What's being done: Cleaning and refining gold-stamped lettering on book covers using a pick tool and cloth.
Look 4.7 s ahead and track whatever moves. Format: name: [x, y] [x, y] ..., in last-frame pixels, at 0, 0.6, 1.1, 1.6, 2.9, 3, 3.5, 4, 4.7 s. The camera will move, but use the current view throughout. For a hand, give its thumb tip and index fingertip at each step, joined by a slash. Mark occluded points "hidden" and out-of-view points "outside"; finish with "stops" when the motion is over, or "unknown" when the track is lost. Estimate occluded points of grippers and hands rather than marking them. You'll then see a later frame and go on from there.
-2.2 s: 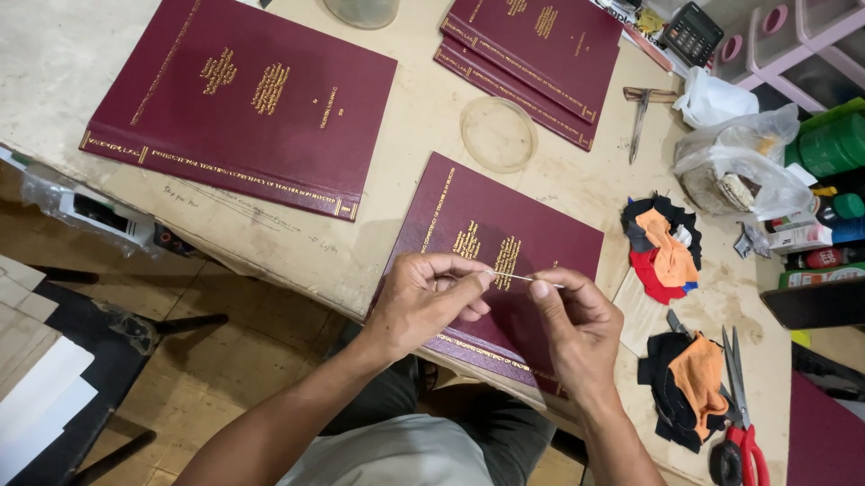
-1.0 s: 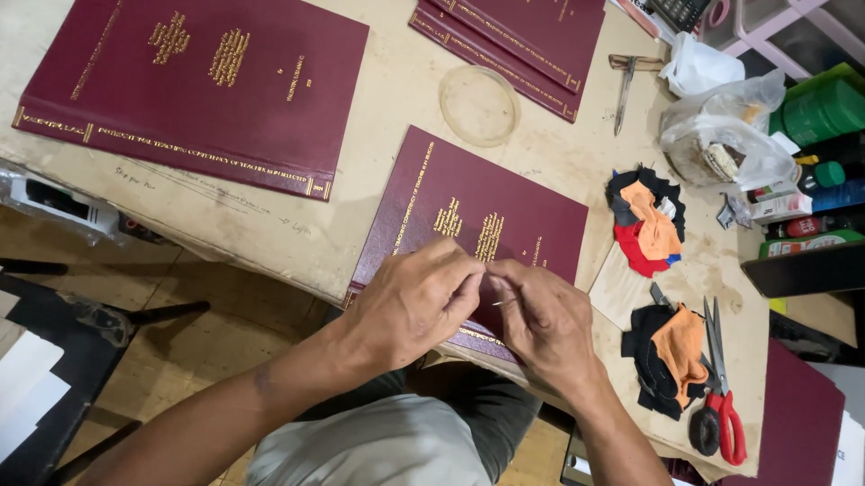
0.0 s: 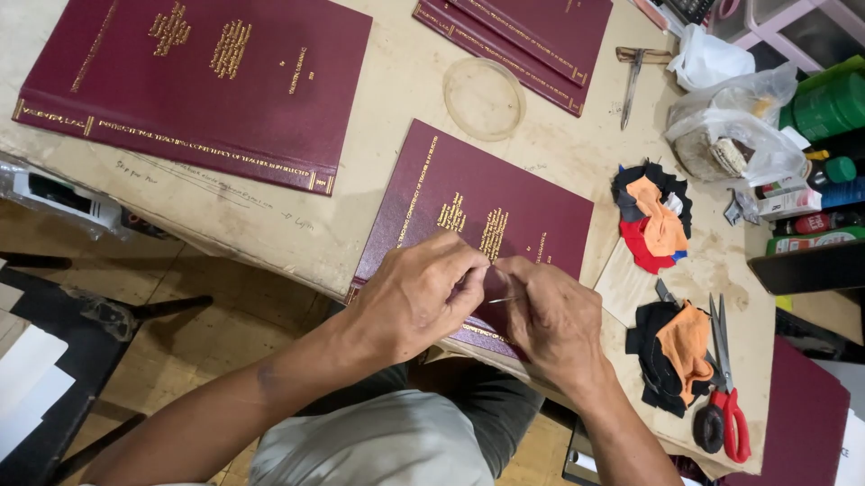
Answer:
thin pick tool: [500, 300] [488, 295] [520, 271] [497, 275] [499, 273] [497, 273] [505, 274] [498, 296] [485, 303]
left hand: [474, 269]/[479, 278] [474, 270]/[475, 279] [473, 271]/[480, 268] [474, 276]/[483, 275] [473, 277]/[482, 266] [474, 281]/[484, 269] [470, 285]/[479, 276] [469, 301]/[473, 300] [462, 303]/[465, 302]
right hand: [511, 278]/[499, 270] [496, 281]/[491, 272] [537, 289]/[521, 276] [511, 291]/[512, 271] [533, 290]/[518, 270] [531, 289]/[516, 270] [523, 286]/[518, 275] [519, 300]/[513, 294] [505, 306]/[500, 300]

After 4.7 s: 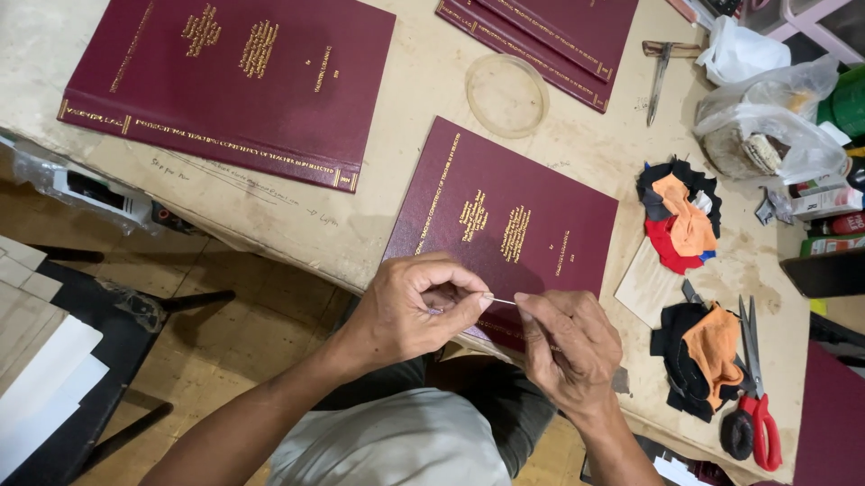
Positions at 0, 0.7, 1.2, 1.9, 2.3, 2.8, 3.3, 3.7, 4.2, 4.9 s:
thin pick tool: [508, 301] [526, 296] [512, 319] [483, 321] [504, 316] [494, 322] [493, 320] [493, 320] [494, 320] [539, 322]
left hand: [485, 300]/[488, 299] [356, 303]/[374, 294] [434, 365]/[416, 371] [430, 352]/[426, 344] [431, 353]/[428, 345] [454, 360]/[447, 354] [454, 358]/[442, 358] [458, 360]/[444, 363] stops
right hand: [527, 305]/[523, 298] [538, 305]/[533, 289] [524, 328]/[518, 312] [495, 326]/[490, 319] [517, 320]/[512, 314] [504, 327]/[501, 323] [502, 326]/[499, 323] [502, 326]/[499, 322] [503, 326]/[498, 325] [549, 336]/[543, 328]

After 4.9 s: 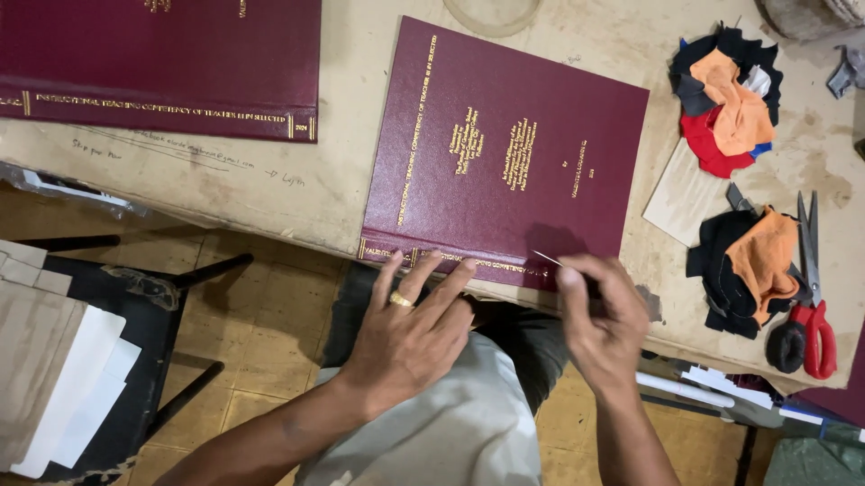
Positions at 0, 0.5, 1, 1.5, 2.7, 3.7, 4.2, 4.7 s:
thin pick tool: [553, 261] [485, 357] [472, 306] [491, 265] stops
left hand: [467, 308]/[451, 324] [465, 352]/[470, 345] [449, 312]/[444, 303] [398, 289]/[378, 298] [397, 269]/[374, 301] stops
right hand: [566, 276]/[558, 266] [495, 363]/[482, 358] [503, 308]/[491, 305] [520, 268]/[511, 267] stops

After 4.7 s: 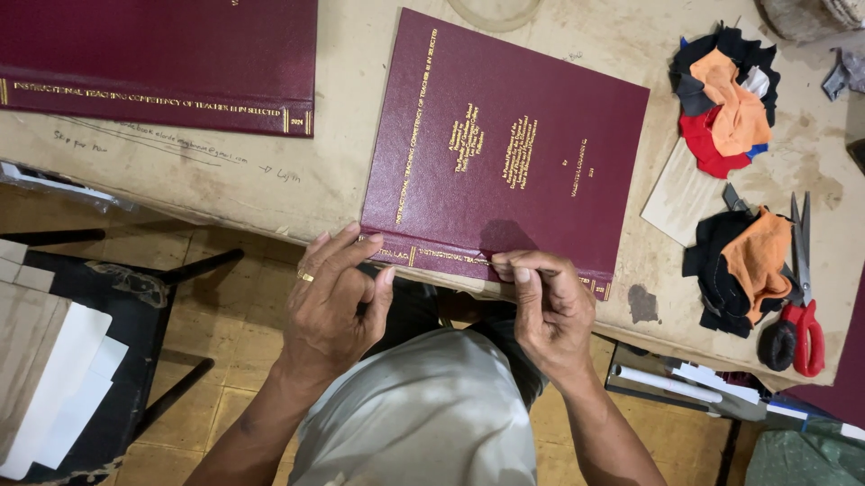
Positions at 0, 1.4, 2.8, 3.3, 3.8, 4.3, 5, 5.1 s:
black, orange and red cloth pad: [723, 99] [723, 99] [724, 93] [601, 173] [505, 259] [503, 256] [520, 248] [568, 232]
left hand: [394, 269]/[369, 303] [394, 268]/[369, 303] [391, 272]/[366, 307] [414, 303]/[376, 325] [470, 319]/[445, 318] [470, 302]/[448, 292] [464, 311]/[436, 306] [460, 312]/[435, 308]
right hand: [522, 263]/[510, 263] [525, 263]/[514, 261] [725, 115]/[759, 100] [656, 201]/[643, 190] [489, 305]/[480, 260] [510, 304]/[474, 264] [554, 292]/[523, 263] [575, 270]/[561, 239]

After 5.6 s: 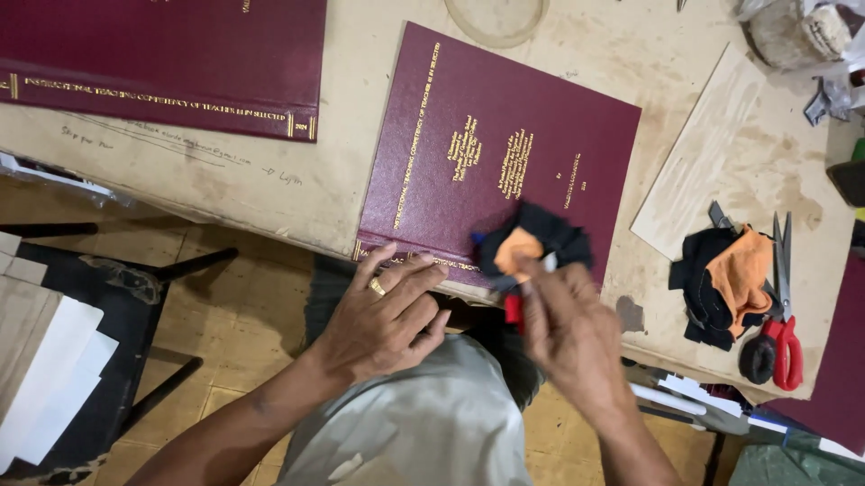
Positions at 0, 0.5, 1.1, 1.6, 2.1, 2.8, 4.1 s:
black, orange and red cloth pad: [531, 257] [497, 268] [510, 253] [740, 155] stops
maroon book with gold lettering: [500, 163] [500, 163] [500, 163] [500, 163] [499, 171] [499, 173] [490, 201]
left hand: [450, 310]/[428, 313] [454, 308]/[444, 300] [446, 322]/[434, 325] [369, 280]/[348, 237] [368, 284]/[346, 237] [351, 283]/[344, 236] [333, 321]/[318, 261]
right hand: [529, 294]/[517, 261] [483, 314]/[470, 267] [535, 287]/[529, 266] [699, 206]/[717, 183] [613, 260]/[627, 237] [616, 254]/[627, 236] [599, 274]/[591, 263]

